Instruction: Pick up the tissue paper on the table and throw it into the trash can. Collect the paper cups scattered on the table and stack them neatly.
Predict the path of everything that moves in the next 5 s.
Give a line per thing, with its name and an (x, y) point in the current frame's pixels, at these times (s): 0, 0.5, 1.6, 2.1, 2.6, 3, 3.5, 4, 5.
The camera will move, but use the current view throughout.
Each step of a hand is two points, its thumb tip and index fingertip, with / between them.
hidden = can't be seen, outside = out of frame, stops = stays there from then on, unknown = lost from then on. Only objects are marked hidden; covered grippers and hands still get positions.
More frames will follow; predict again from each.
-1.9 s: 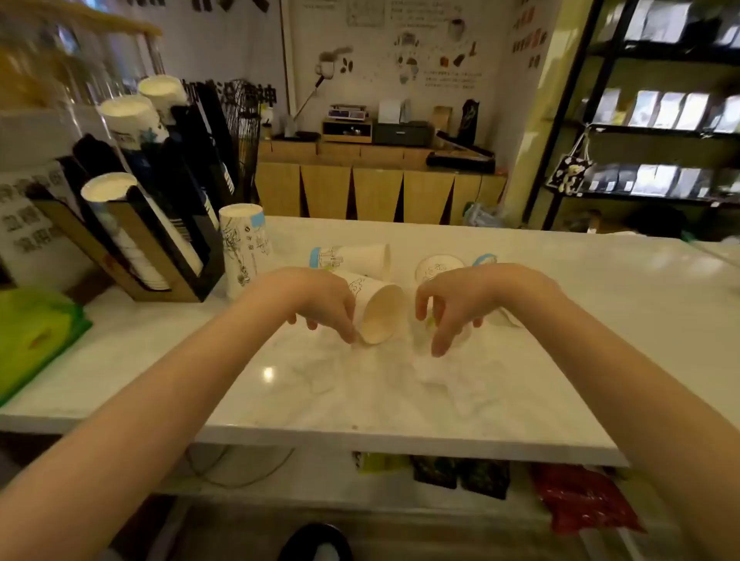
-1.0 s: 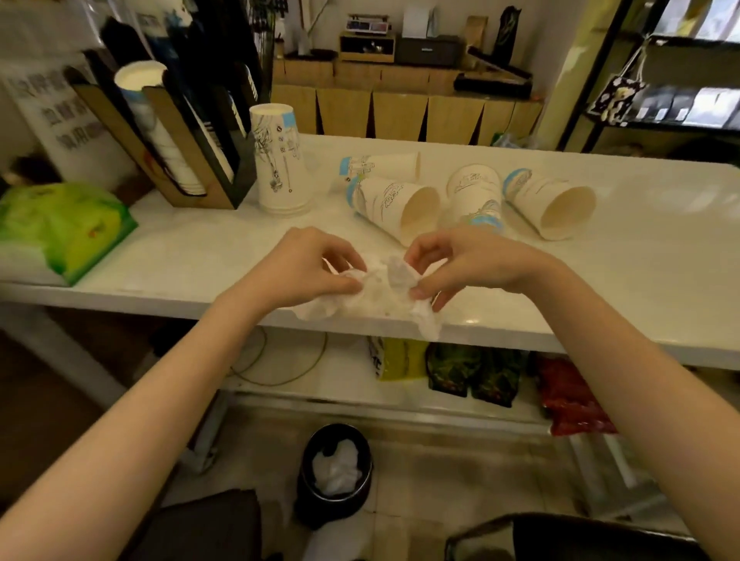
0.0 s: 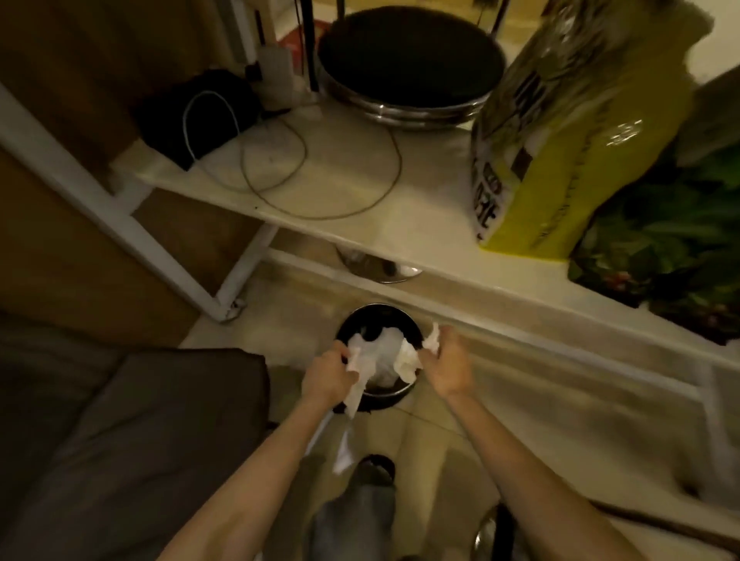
crumpled white tissue: (360, 370) (371, 356) hidden hidden hidden hidden hidden hidden hidden
crumpled white tissue: (414, 356) (388, 354) hidden hidden hidden hidden hidden hidden hidden
left hand: (355, 372)/(348, 360) (372, 372)/(361, 359) unknown
right hand: (420, 349)/(434, 331) (407, 356)/(422, 335) unknown

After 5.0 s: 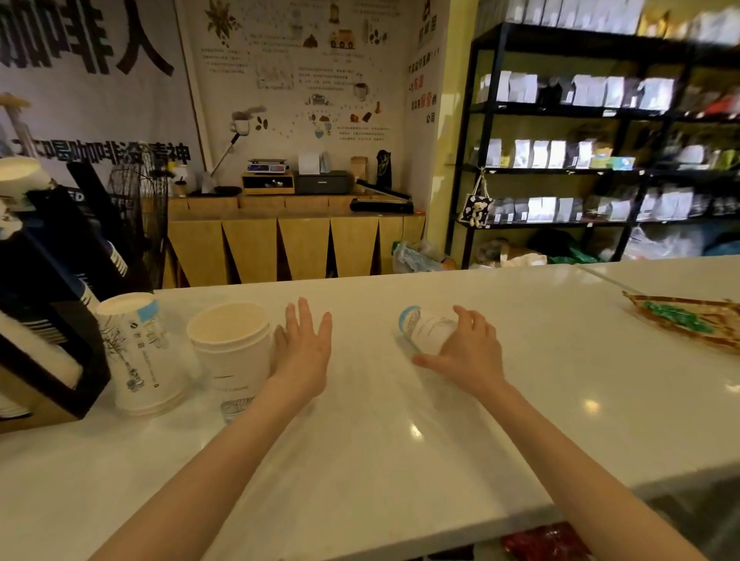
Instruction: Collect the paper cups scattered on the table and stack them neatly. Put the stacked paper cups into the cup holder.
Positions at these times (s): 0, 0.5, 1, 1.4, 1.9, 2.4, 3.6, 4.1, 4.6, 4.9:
white paper cup with blue base: (235, 370) (235, 370) (235, 370) (235, 370) (235, 370) (235, 370) (225, 368) (181, 266) (99, 243) (108, 285)
white paper cup with blue base: hidden hidden (326, 336) (321, 277) (206, 251) (225, 314) hidden hidden hidden hidden
white paper cup with blue base: (437, 335) (436, 328) (410, 314) (419, 253) (330, 181) (232, 226) (218, 304) hidden hidden hidden
left hand: (306, 367)/(326, 306) (306, 353)/(313, 320) (321, 350)/(322, 293) (344, 266)/(288, 206) (219, 230)/(141, 170) (257, 324)/(186, 260) (231, 344)/(211, 301) (118, 282)/(86, 255) (134, 308)/(88, 288) (135, 343)/(95, 334)
right hand: (412, 357)/(457, 305) (426, 344)/(463, 303) (432, 292)/(460, 288) (449, 234)/(455, 241) (374, 166)/(369, 158) (235, 191)/(256, 178) (225, 400)/(229, 345) (218, 263)/(231, 242) (75, 215)/(118, 165) (83, 259)/(123, 217)

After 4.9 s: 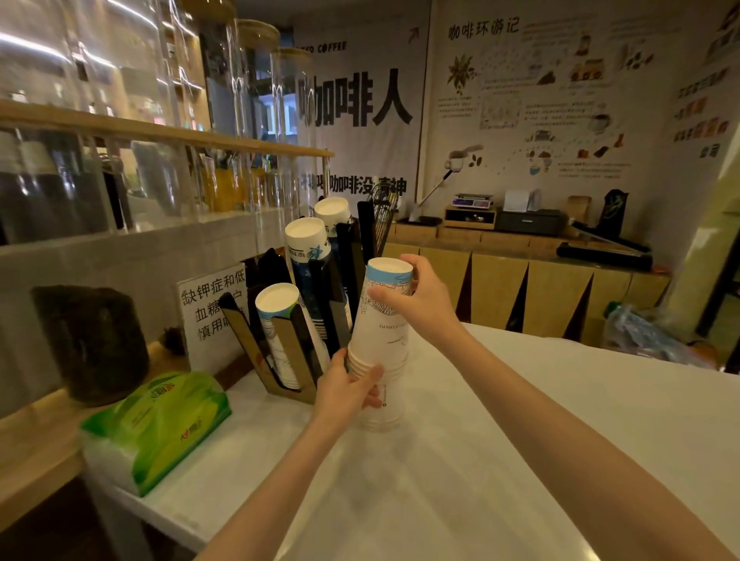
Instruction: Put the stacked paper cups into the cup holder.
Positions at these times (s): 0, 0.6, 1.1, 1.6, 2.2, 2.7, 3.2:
white paper cup with blue base: (383, 312) (379, 346) (382, 348) (380, 260) (250, 184) (250, 232) (260, 282)
white paper cup stack with bamboo print: (382, 403) (382, 403) (384, 417) (385, 346) (242, 270) (236, 298) hidden
left hand: (382, 365)/(353, 344) (382, 410)/(348, 368) (399, 425)/(360, 360) (407, 347)/(357, 282) (293, 271)/(254, 228) (285, 306)/(256, 268) (283, 301)/(245, 263)
right hand: (370, 287)/(398, 254) (367, 364)/(400, 310) (368, 409)/(394, 357) (371, 333)/(397, 278) (268, 235)/(285, 218) (269, 282)/(293, 257) (277, 287)/(297, 294)

